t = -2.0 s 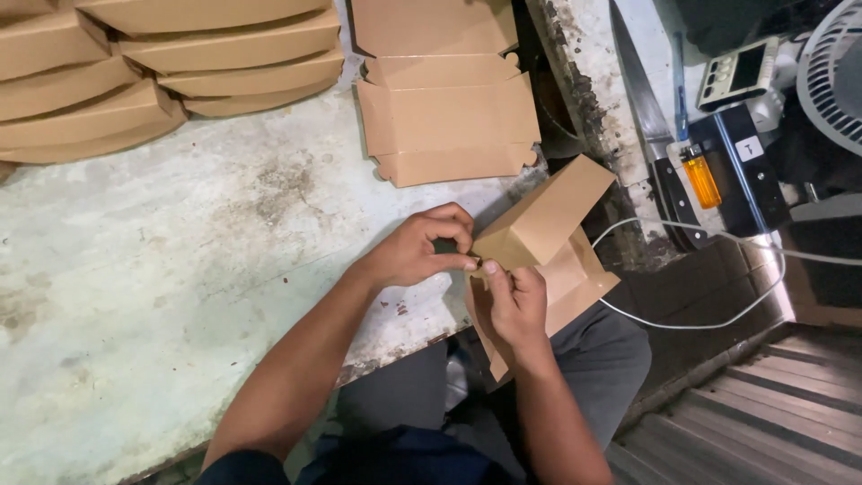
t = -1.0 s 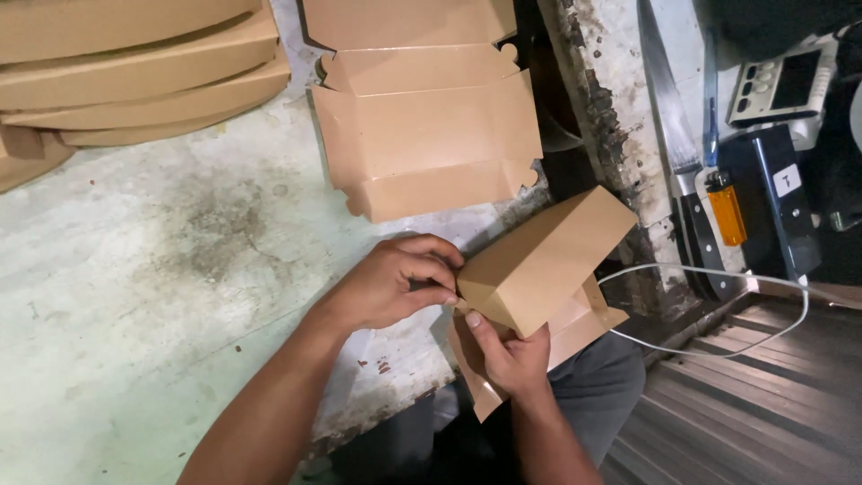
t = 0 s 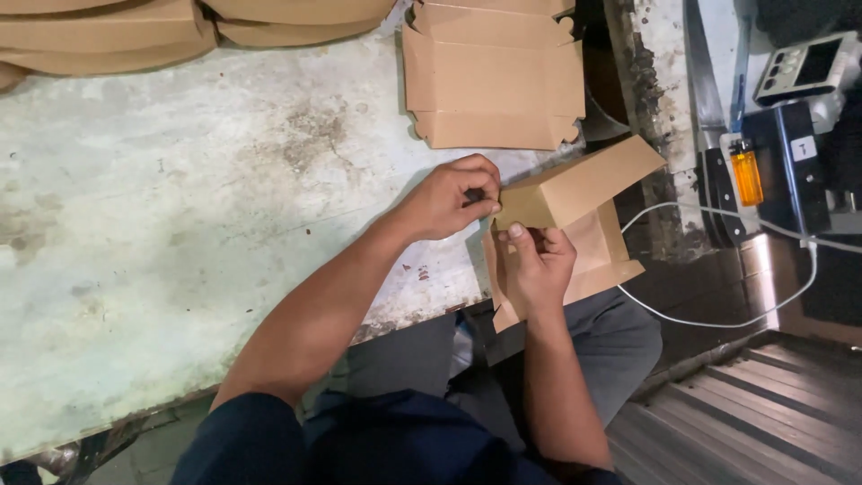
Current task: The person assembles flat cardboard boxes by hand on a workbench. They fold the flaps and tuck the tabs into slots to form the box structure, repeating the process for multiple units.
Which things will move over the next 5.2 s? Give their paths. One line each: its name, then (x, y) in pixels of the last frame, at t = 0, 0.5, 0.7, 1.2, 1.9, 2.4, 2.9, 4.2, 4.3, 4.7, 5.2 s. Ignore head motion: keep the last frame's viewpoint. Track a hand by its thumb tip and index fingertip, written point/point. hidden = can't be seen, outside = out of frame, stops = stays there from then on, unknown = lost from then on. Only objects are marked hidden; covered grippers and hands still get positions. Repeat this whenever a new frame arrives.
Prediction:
folded brown cardboard box: (568, 226) (570, 226) (568, 228) (570, 225) (567, 221) (542, 170) (532, 109) (551, 184) (523, 220) (520, 240) (529, 205)
left hand: (496, 209)/(494, 207) (499, 211)/(499, 209) (501, 216)/(503, 214) (501, 212)/(510, 206) (502, 222)/(519, 165) (473, 158)/(457, 112) (457, 137)/(430, 112) (445, 131)/(456, 108) (442, 132)/(459, 128) (482, 174)/(487, 158) (489, 166)/(470, 135)
right hand: (513, 229)/(517, 225) (512, 231)/(518, 228) (513, 241)/(519, 231) (513, 235)/(520, 227) (508, 236)/(523, 216) (599, 238)/(621, 223) (585, 235)/(617, 225) (565, 231)/(602, 217) (569, 232)/(590, 226) (587, 231)/(575, 232) (575, 249)/(622, 253)

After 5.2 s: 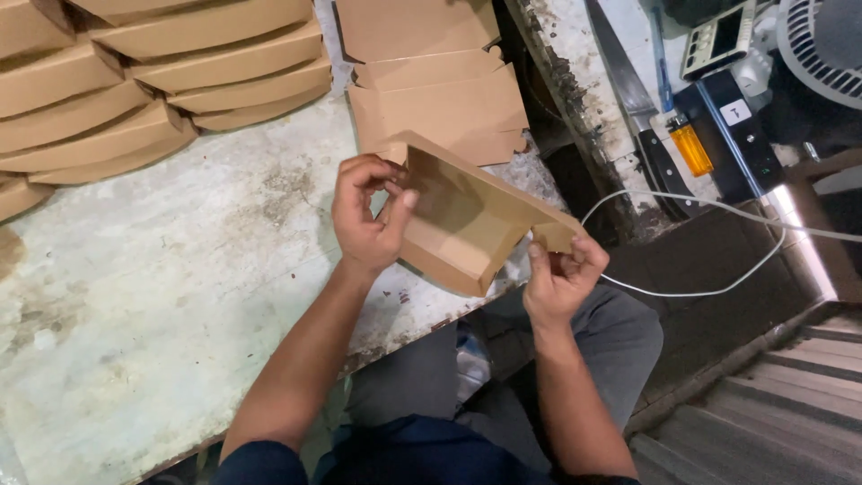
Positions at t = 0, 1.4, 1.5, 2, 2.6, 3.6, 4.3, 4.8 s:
folded brown cardboard box: (471, 216) (427, 209) (427, 208) (426, 209) (429, 209) (431, 215) (423, 209) (418, 211)
left hand: (418, 188)/(395, 165) (504, 259)/(498, 265) (504, 260)/(497, 266) (506, 260)/(497, 271) (499, 264)/(495, 271) (501, 263)/(504, 281) (492, 251)/(489, 272) (476, 249)/(490, 256)
right hand: (533, 248)/(577, 244) (522, 267)/(528, 266) (523, 268)/(528, 266) (514, 270)/(522, 266) (510, 269)/(518, 268) (513, 271)/(524, 269) (502, 271)/(510, 269) (511, 267)/(548, 246)

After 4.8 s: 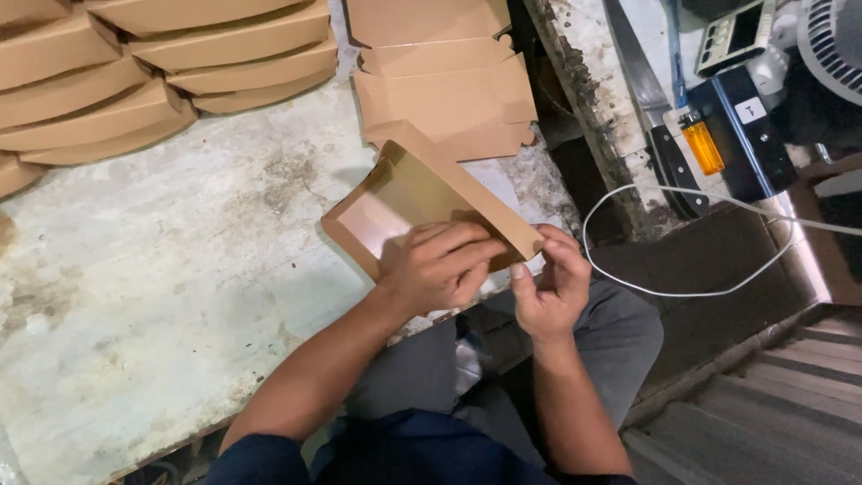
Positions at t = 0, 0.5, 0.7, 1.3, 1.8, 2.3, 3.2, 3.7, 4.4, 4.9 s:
folded brown cardboard box: (424, 202) (480, 246) (502, 262) (520, 246) (521, 201) (551, 204) (547, 208) (547, 206) (542, 207) (538, 198)
left hand: (483, 243)/(497, 250) (432, 234)/(424, 186) (456, 266)/(470, 218) (481, 259)/(493, 221) (487, 267)/(497, 209) (504, 274)/(509, 261) (501, 255)/(511, 254) (499, 254)/(506, 253) (504, 260)/(511, 254) (501, 274)/(517, 255)
right hand: (517, 262)/(556, 241) (558, 268)/(572, 260) (584, 264)/(595, 258) (582, 235)/(609, 223) (485, 279)/(502, 259) (535, 259)/(546, 253) (516, 264)/(527, 264) (511, 263)/(524, 264) (519, 260)/(519, 255) (517, 263)/(522, 243)

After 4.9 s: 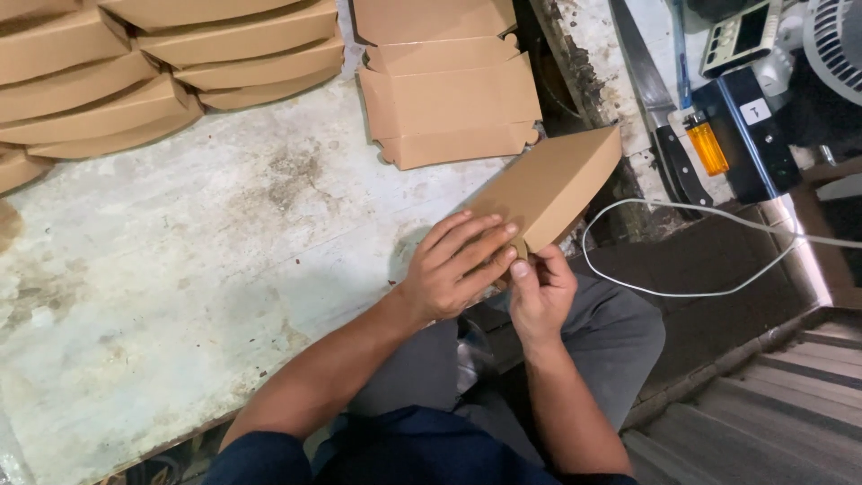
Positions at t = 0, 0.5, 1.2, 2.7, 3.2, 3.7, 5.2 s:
folded brown cardboard box: (541, 195) (540, 199) (545, 199) (534, 207) (533, 204) (531, 198) (509, 194)
left hand: (504, 270)/(521, 252) (510, 269)/(525, 261) (519, 282)/(535, 257) (481, 238)/(502, 217) (485, 240)/(502, 216) (488, 241)/(507, 218) (478, 239)/(513, 223)
right hand: (519, 261)/(524, 242) (527, 264)/(527, 258) (505, 267)/(501, 269) (517, 262)/(559, 205) (492, 267)/(509, 230) (490, 259)/(505, 230) (561, 225)/(575, 206)

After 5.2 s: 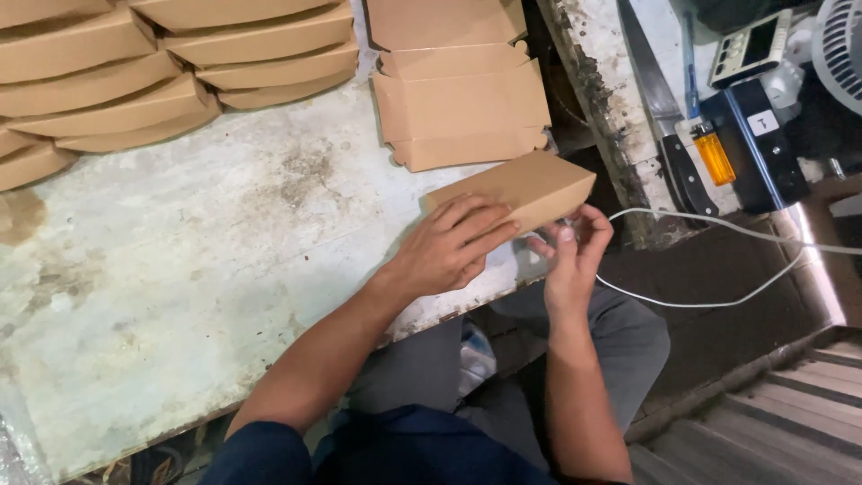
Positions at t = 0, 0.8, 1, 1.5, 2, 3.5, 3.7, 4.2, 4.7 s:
folded brown cardboard box: (515, 195) (537, 231) (541, 233) (534, 234) (560, 251) (414, 2) stops
stack of flat cardboard blanks: (455, 78) (455, 78) (455, 78) (472, 71) (451, 206) (219, 285) stops
left hand: (483, 240)/(518, 224) (473, 129)/(440, 76) (459, 99)/(403, 64) (420, 102)/(369, 67) (389, 224)/(349, 179) (151, 350)/(132, 336) (153, 349)/(135, 332) (158, 343)/(137, 332) (158, 341)/(137, 330)
right hand: (566, 229)/(581, 211) (599, 238)/(599, 219) (603, 237)/(599, 219) (598, 236)/(592, 217) (621, 240)/(608, 214) outside outside outside outside

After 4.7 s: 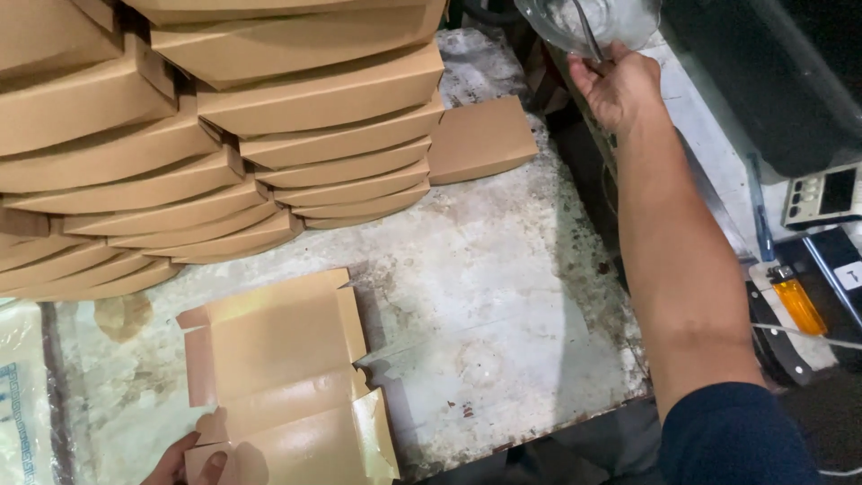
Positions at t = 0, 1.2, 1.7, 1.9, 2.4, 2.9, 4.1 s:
stack of flat cardboard blanks: (285, 393) (285, 397) (287, 401) (286, 403) (354, 380) (350, 377) (194, 438)
left hand: (221, 449)/(204, 432) (219, 451)/(204, 433) (214, 457)/(201, 436) (216, 459)/(205, 437) (275, 426)/(270, 403) (266, 428)/(251, 424) (322, 366)/(321, 352)
right hand: (612, 48)/(598, 44) (609, 56)/(632, 50) (604, 85)/(646, 65) (594, 128)/(634, 105) (484, 352)/(474, 335) (472, 415)/(465, 397) (563, 371)/(522, 343)

